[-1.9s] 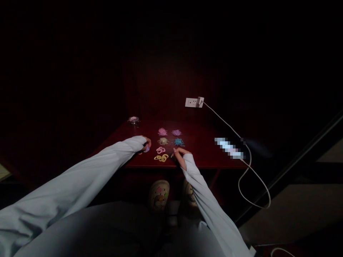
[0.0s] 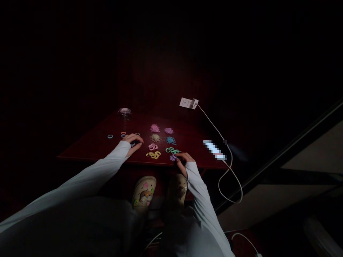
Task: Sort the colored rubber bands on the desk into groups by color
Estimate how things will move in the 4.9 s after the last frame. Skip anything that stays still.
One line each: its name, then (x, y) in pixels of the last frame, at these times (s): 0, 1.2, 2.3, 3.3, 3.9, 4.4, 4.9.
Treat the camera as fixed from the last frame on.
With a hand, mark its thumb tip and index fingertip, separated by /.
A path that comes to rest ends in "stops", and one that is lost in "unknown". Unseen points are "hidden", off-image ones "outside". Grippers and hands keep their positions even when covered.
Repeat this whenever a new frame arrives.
blue hair tie: (110, 136) (110, 136) (124, 134) (123, 133) (124, 133) hidden hidden
left hand: (141, 142)/(142, 143) (141, 143)/(141, 145) (122, 134)/(123, 134) (116, 135)/(119, 132) (124, 136)/(126, 134) (131, 137)/(135, 136) (130, 138)/(132, 137)
right hand: (176, 159)/(173, 156) (175, 157)/(175, 157) (177, 152)/(173, 153) (182, 149)/(178, 155) (181, 149)/(177, 155) stops

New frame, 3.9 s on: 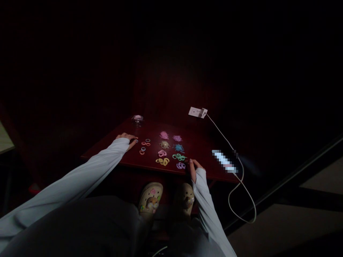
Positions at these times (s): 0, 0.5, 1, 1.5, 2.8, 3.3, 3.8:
blue hair tie: (136, 138) hidden hidden hidden (124, 140) stops
left hand: (136, 141)/(137, 139) (142, 142)/(146, 141) (141, 143)/(143, 143) (146, 142)/(144, 144) (149, 142)/(147, 144) (147, 137)/(146, 141) (148, 136)/(146, 141)

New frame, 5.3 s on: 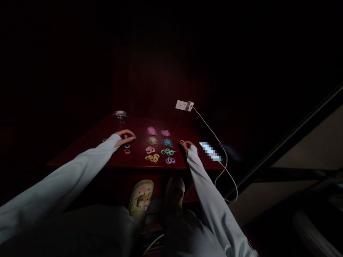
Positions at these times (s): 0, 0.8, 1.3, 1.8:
bunch of red hair ties: (182, 142) (181, 140) (177, 135) (177, 136)
left hand: (134, 138)/(133, 137) (136, 142)/(133, 144) stops
right hand: (180, 141)/(182, 146) (180, 139)/(180, 141) (175, 135)/(176, 136) (176, 135)/(178, 135)

